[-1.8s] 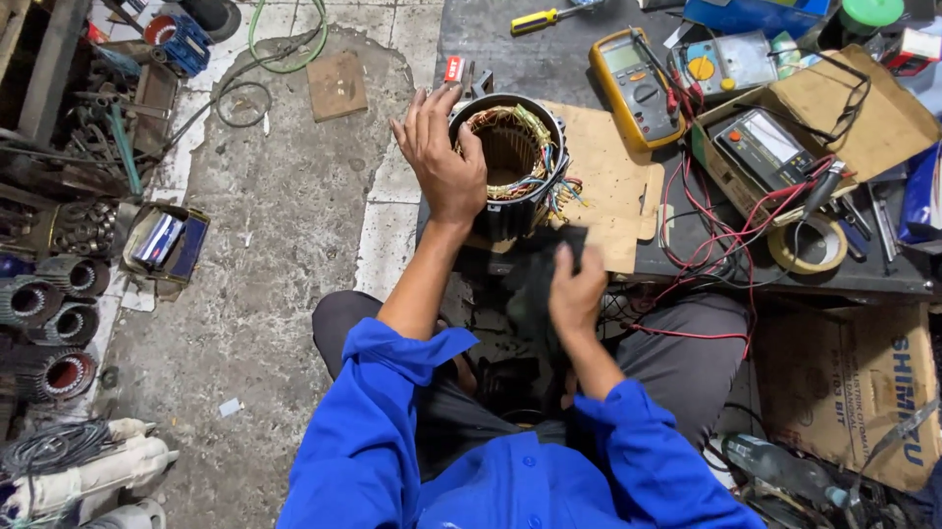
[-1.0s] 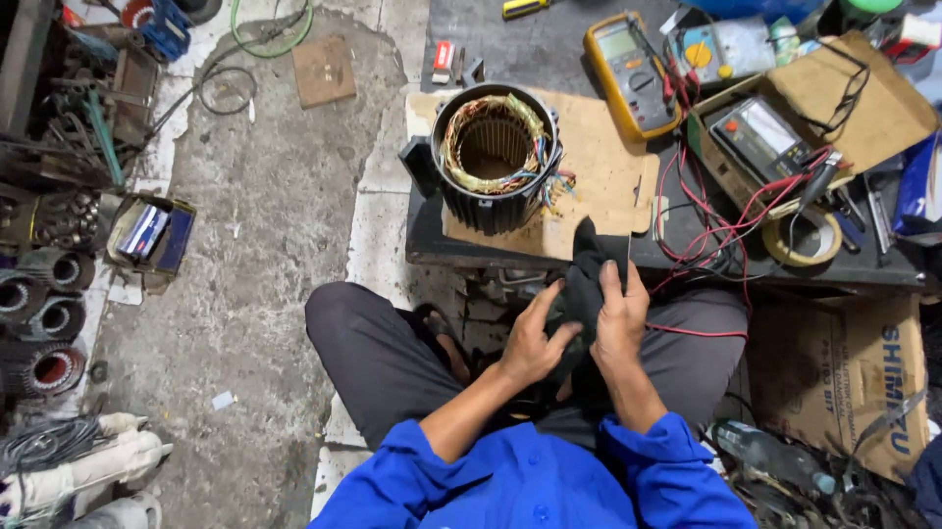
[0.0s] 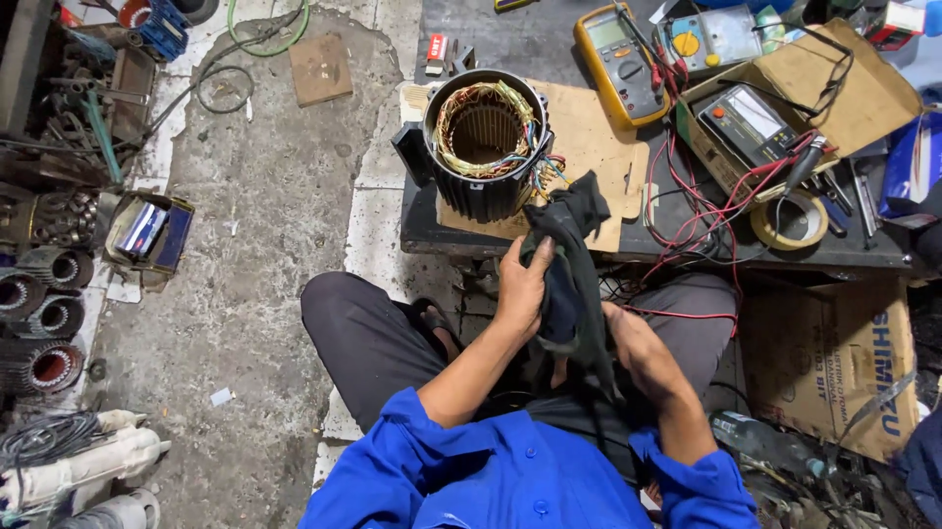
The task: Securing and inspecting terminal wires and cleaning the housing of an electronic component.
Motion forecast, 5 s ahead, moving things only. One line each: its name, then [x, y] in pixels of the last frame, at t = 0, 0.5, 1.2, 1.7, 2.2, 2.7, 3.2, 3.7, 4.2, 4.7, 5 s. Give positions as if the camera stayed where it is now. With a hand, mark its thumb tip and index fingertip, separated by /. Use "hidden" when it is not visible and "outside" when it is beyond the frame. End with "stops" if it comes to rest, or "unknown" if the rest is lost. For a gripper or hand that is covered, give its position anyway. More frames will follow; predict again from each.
dark green cloth rag: [568, 272] [602, 301] [595, 170] [542, 248] [547, 246] [594, 220] [521, 64] [572, 139] [539, 272] [590, 201] [572, 231]
left hand: [555, 236]/[554, 242] [551, 298]/[537, 297] [599, 238]/[583, 196] [536, 292]/[540, 271] [538, 278]/[542, 256] [583, 307]/[584, 271] [506, 193]/[464, 141] [500, 195]/[463, 143] stops
right hand: [610, 308]/[570, 303] [688, 283]/[696, 269] [557, 142]/[555, 114] [541, 226]/[541, 225] [545, 215]/[559, 177] [617, 204]/[631, 170] [531, 57]/[520, 29] [560, 130]/[543, 104] [548, 265]/[530, 239] [621, 163]/[620, 124] [566, 190]/[565, 146]

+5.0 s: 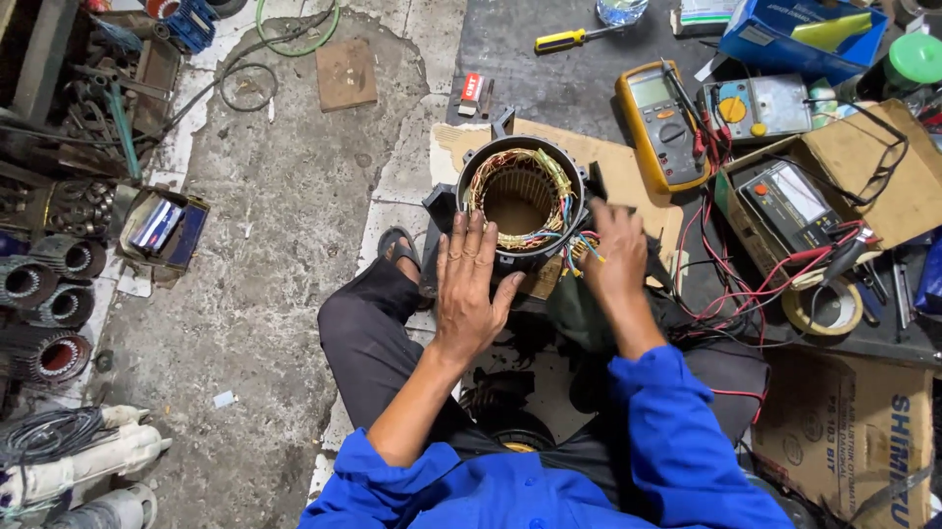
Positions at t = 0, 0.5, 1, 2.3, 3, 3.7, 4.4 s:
black finned motor stator housing: [520, 200] [518, 207] [518, 207] [518, 207] [517, 192] [508, 182] [494, 175]
dark green cloth rag: [592, 294] [572, 344] [591, 330] [617, 293] [587, 261] [572, 272] [512, 306]
left hand: [523, 273]/[494, 224] [578, 401]/[553, 312] [582, 340]/[554, 278] [485, 217]/[411, 183] [591, 279]/[550, 231] [577, 259]/[537, 218] [502, 175]/[481, 150]
right hand: [590, 251]/[593, 208] [578, 338]/[593, 303] [652, 330]/[642, 302] [651, 246]/[666, 240] [576, 176]/[571, 163] [597, 223]/[599, 211] [490, 271]/[509, 236]

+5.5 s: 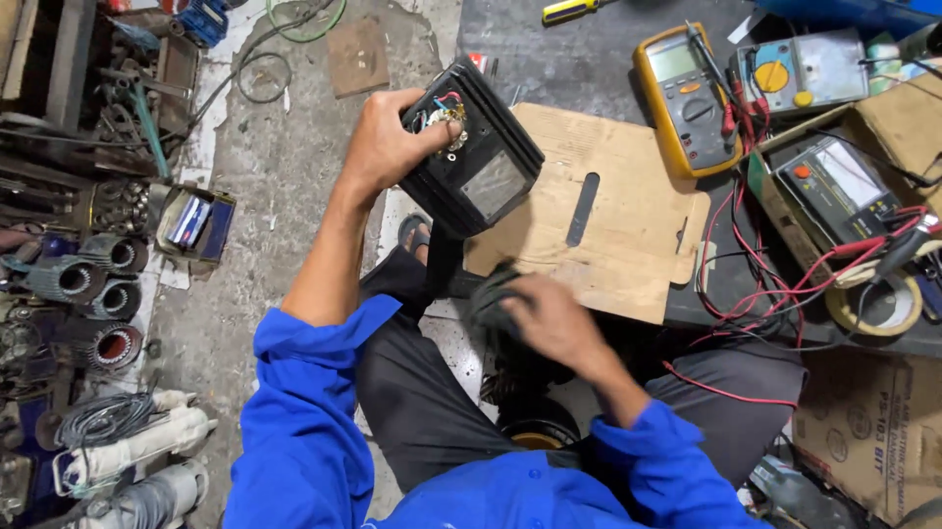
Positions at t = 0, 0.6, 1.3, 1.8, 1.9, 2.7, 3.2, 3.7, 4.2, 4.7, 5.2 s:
black finned motor stator housing: [468, 150] [469, 149] [491, 164] [512, 184] [534, 190] [555, 211] stops
dark green cloth rag: [497, 312] [559, 202] [503, 297] [585, 288] [619, 279] [607, 339] [625, 315] [621, 259] [619, 327] [578, 330] [578, 337]
left hand: [458, 124]/[441, 127] [470, 134]/[448, 121] [493, 161]/[460, 143] [443, 142]/[446, 184] [456, 151]/[473, 187] [589, 351]/[587, 318] [603, 329]/[600, 302] [591, 303]/[600, 271] [586, 365]/[605, 347] [562, 333]/[574, 294] [565, 314]/[577, 276]
right hand: [512, 296]/[506, 285] [535, 197]/[541, 176] [533, 219]/[525, 216] [594, 185]/[582, 199] [597, 170]/[596, 199] [616, 372]/[604, 335] [643, 291]/[662, 273] [641, 249]/[643, 234] [653, 317]/[662, 306] [617, 283]/[614, 267] [584, 280]/[587, 270]

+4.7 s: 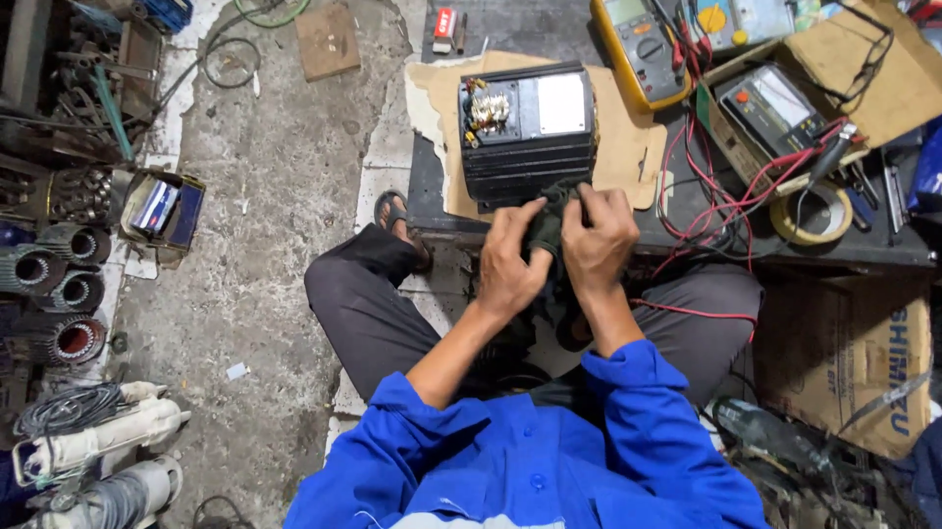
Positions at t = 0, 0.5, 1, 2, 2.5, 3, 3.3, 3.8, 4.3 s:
dark green cloth rag: [551, 242] [551, 252] [506, 273] [579, 240] [620, 242] [618, 236] [597, 253] [561, 235] [552, 240]
left hand: [536, 247]/[545, 204] [538, 236]/[547, 193] [480, 232]/[483, 199] [568, 214]/[574, 180] [580, 233]/[594, 212] [570, 228]/[578, 247] [569, 236]/[584, 243] [543, 191]/[562, 173] [537, 193]/[553, 164]
right hand: [583, 197]/[580, 181] [554, 195]/[555, 185] [489, 214]/[487, 201] [588, 200]/[584, 194] [662, 236]/[669, 228] [665, 234]/[676, 225] [615, 246]/[615, 233] [581, 175]/[580, 165] [570, 179]/[566, 170]

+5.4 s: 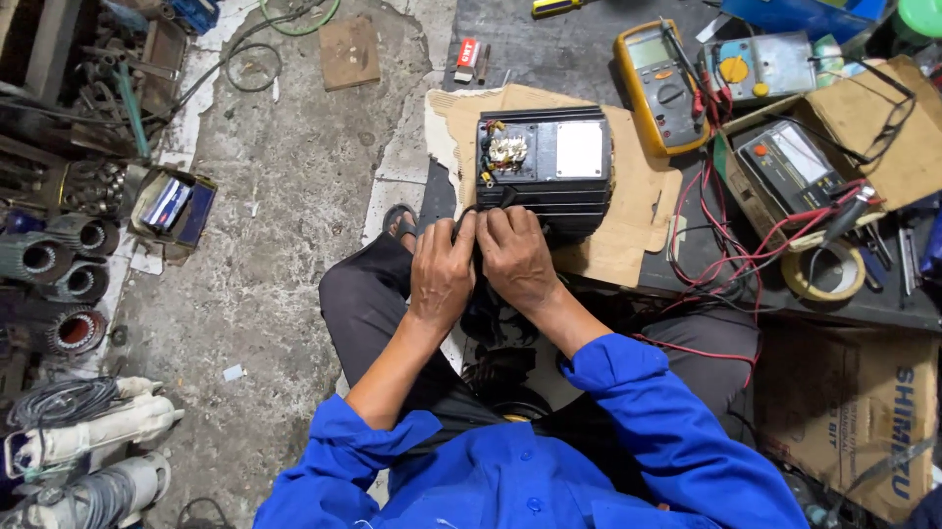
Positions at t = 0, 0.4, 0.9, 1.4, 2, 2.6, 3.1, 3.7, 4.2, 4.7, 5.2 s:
dark green cloth rag: [483, 287] [521, 276] [619, 266] [622, 279] [556, 256] [534, 240] [489, 274] [498, 270] [591, 262] [619, 256] [548, 268]
left hand: [463, 234]/[473, 210] [502, 236]/[509, 213] [608, 247]/[622, 219] [565, 264]/[581, 261] [530, 247]/[547, 241] [518, 208]/[525, 184] [463, 207]/[481, 184] [484, 208]/[494, 188] [581, 203]/[581, 186] [600, 251]/[616, 231] [535, 214]/[545, 193]
right hand: [487, 228]/[480, 216] [524, 229]/[517, 215] [644, 238]/[639, 228] [662, 293]/[656, 299] [587, 230]/[587, 230] [545, 206]/[537, 186] [495, 206]/[493, 191] [512, 211]/[503, 189] [604, 205]/[598, 180] [630, 234]/[635, 225] [562, 216]/[559, 200]

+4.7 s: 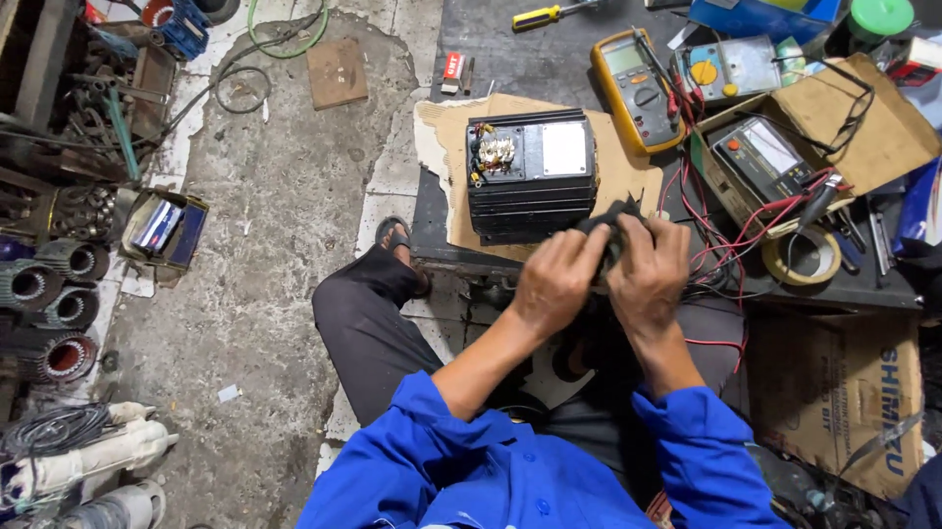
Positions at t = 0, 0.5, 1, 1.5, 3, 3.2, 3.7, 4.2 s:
dark green cloth rag: [606, 250] [540, 265] [510, 271] [618, 244] [501, 273] [545, 269] [586, 284] [559, 280]
left hand: [589, 245]/[603, 226] [525, 214]/[533, 193] [491, 214]/[495, 197] [609, 230]/[613, 215] [492, 226]/[494, 215] [533, 224]/[540, 214] [570, 272]/[584, 262] [542, 237]/[556, 225]
right hand: [616, 229]/[620, 221] [550, 214]/[547, 200] [517, 220]/[507, 200] [628, 226]/[628, 211] [508, 212]/[501, 208] [550, 214]/[544, 210] [601, 255]/[597, 253] [579, 234]/[577, 226]

